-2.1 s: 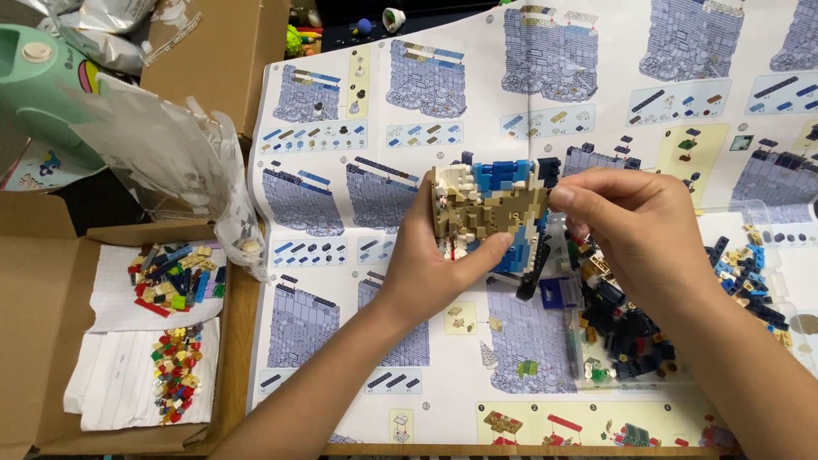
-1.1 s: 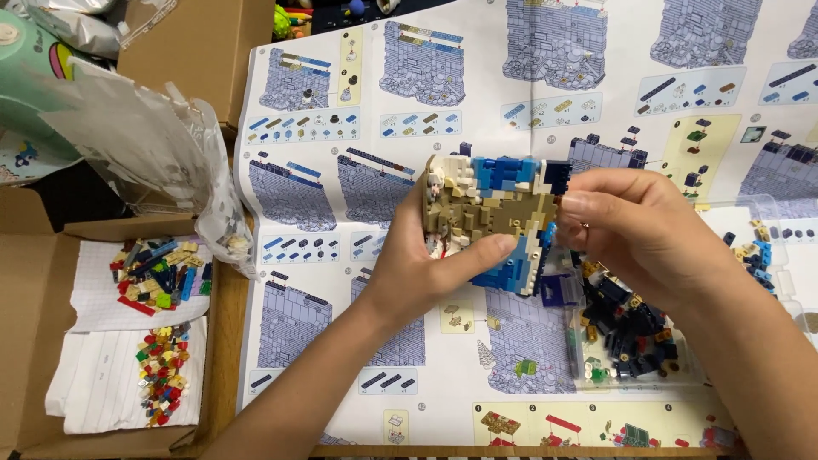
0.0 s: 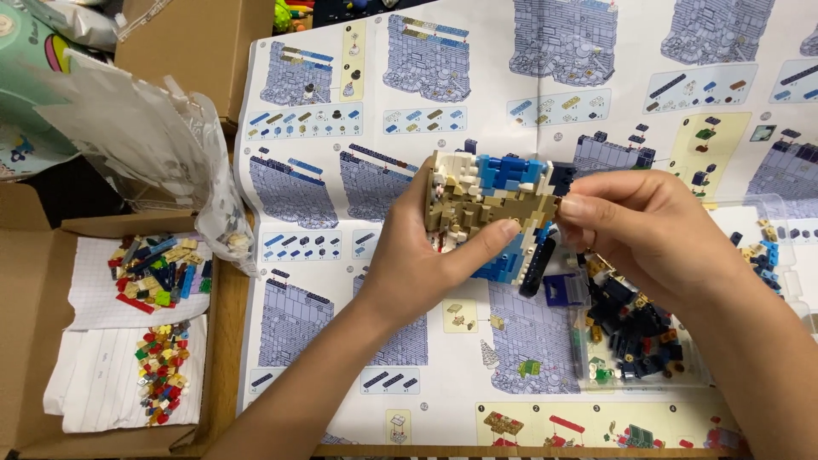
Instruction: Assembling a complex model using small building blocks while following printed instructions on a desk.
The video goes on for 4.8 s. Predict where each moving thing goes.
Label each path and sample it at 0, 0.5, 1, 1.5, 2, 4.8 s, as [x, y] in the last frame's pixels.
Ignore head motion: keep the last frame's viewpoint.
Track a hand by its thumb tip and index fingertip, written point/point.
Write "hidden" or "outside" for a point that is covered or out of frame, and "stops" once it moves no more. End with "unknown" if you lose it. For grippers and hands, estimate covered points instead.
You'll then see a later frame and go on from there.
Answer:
partly built brick model: [493, 215] [500, 168] [512, 215] [473, 213] [456, 248] [470, 247]
left hand: [512, 226]/[494, 182] [462, 199]/[462, 190] [501, 211]/[500, 191] [456, 210]/[445, 208] [426, 247]/[429, 213] [158, 311]/[51, 283]
right hand: [569, 208]/[558, 210] [552, 204]/[540, 195] [560, 191]/[563, 209] [555, 220]/[544, 215] [541, 237]/[530, 229] [730, 127]/[758, 70]

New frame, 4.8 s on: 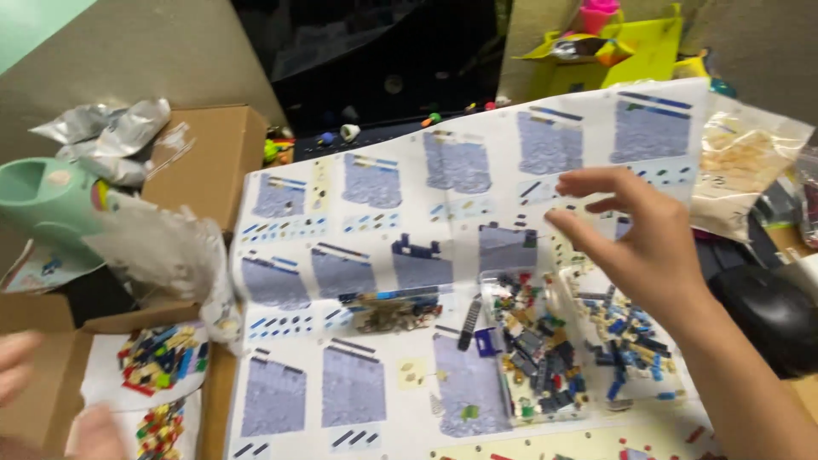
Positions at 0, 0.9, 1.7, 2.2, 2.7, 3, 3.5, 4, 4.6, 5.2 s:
partly built brick model: [391, 310] [416, 306] [402, 297] stops
translucent plastic bag of parts: [185, 271] [185, 271] [185, 271] [185, 271] [206, 284] [236, 333] [323, 372] [363, 391] [398, 290] [453, 333]
left hand: [171, 367]/[111, 349] [394, 312]/[399, 292] [376, 295]/[367, 270] [199, 226]/[41, 212] [198, 305]/[171, 269] [194, 332]/[129, 279] [290, 350]/[276, 293] [302, 370]/[307, 294] [323, 356]/[329, 296] [369, 363]/[390, 337]
right hand: [553, 218]/[562, 183] [654, 190]/[714, 136] [644, 185]/[733, 132] unknown

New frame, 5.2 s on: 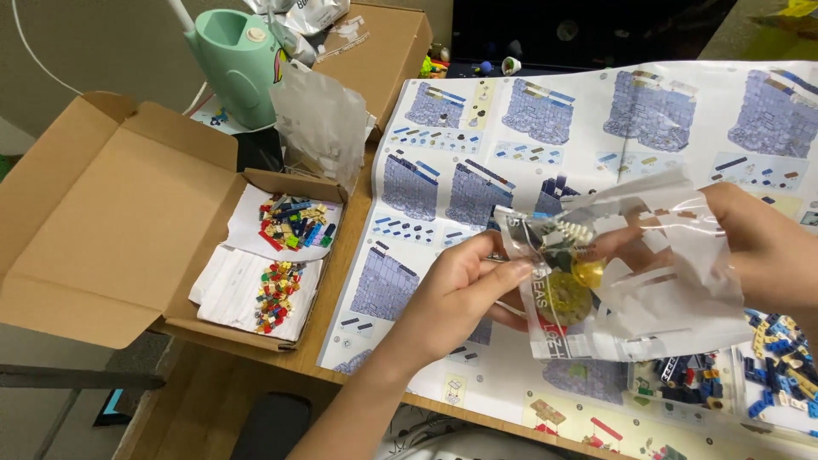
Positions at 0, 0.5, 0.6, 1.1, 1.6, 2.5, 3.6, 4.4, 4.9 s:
translucent plastic bag of parts: [613, 271] [622, 269] [616, 268] [610, 267] [577, 243] [371, 182] hidden [257, 217] [283, 207]
long dark navy plate: hidden [578, 283] hidden hidden hidden [504, 303] stops
left hand: [526, 268]/[543, 255] [538, 262]/[551, 260] [532, 255]/[539, 251] [541, 254]/[548, 245] [500, 242]/[511, 220] [373, 205]/[330, 180] unknown
right hand: [635, 263]/[597, 265] [648, 249]/[641, 214] [614, 258]/[605, 242] [604, 234]/[593, 238] [610, 209]/[591, 210] [527, 311]/[528, 305] [642, 263]/[631, 260] [772, 192]/[763, 194] outside

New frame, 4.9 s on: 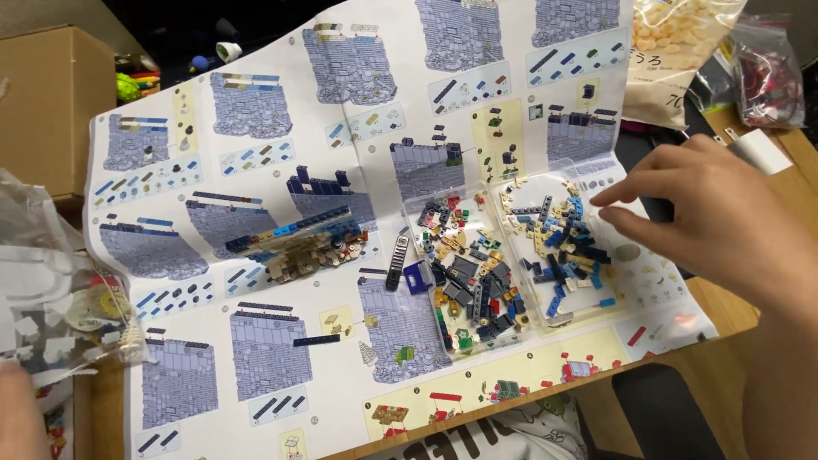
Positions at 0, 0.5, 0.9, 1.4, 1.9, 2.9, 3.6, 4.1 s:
translucent plastic bag of parts: [51, 334] [59, 312] stops
small blue brick: hidden [583, 235] [544, 249] [479, 271] [495, 278] [479, 267] [311, 312] hidden
small blue brick: [553, 305] [553, 305] [553, 305] [553, 309] [533, 300] [486, 276] [327, 319] [316, 315]
right hand: [606, 216]/[600, 209] [559, 246]/[561, 231] [558, 241]/[557, 230] [563, 316]/[548, 305] [564, 276]/[557, 271] [563, 272]/[560, 260] [429, 275]/[416, 263] [376, 331]/[363, 320]

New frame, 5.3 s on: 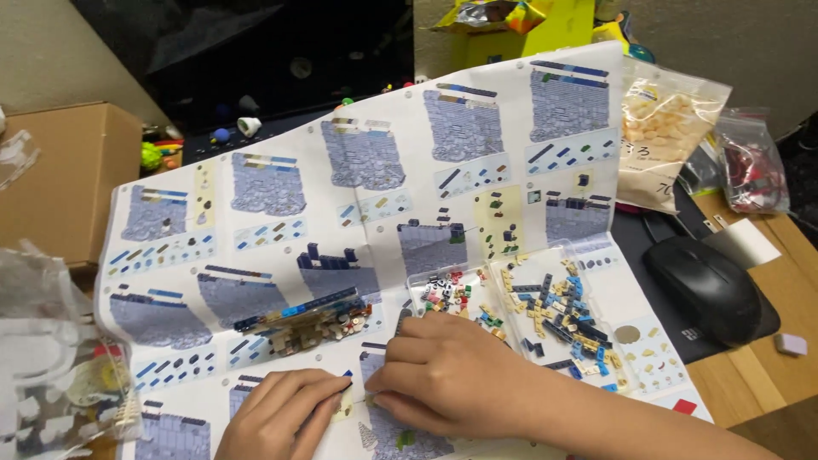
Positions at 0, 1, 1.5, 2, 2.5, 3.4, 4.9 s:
left hand: [339, 400]/[351, 378] [325, 402]/[343, 381] [328, 409]/[339, 386] [337, 414]/[344, 383] [338, 412]/[344, 388] [332, 411]/[338, 393] [326, 420]/[339, 402]
right hand: [373, 397]/[371, 387] [374, 389]/[383, 380] [525, 288]/[522, 283] [490, 314]/[491, 298] [476, 300]/[480, 287] [360, 397]/[380, 407] [552, 316]/[552, 304]

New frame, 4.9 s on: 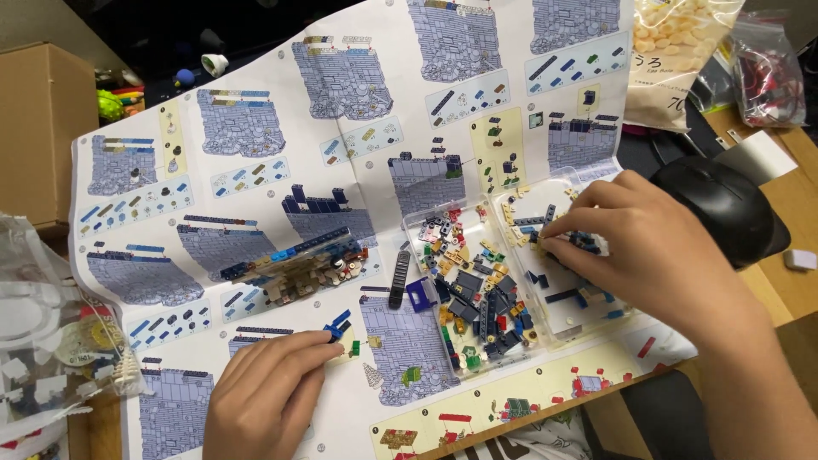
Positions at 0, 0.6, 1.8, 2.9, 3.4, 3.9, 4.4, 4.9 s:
tiny dark navy brick: hidden hidden [536, 278] hidden hidden [367, 328] stops
right hand: [553, 248]/[552, 237] [533, 243]/[542, 238] [550, 291]/[545, 279] [377, 345]/[398, 333] [358, 329]/[387, 317] [458, 247]/[466, 230] [558, 232]/[567, 223] [550, 236]/[554, 232]

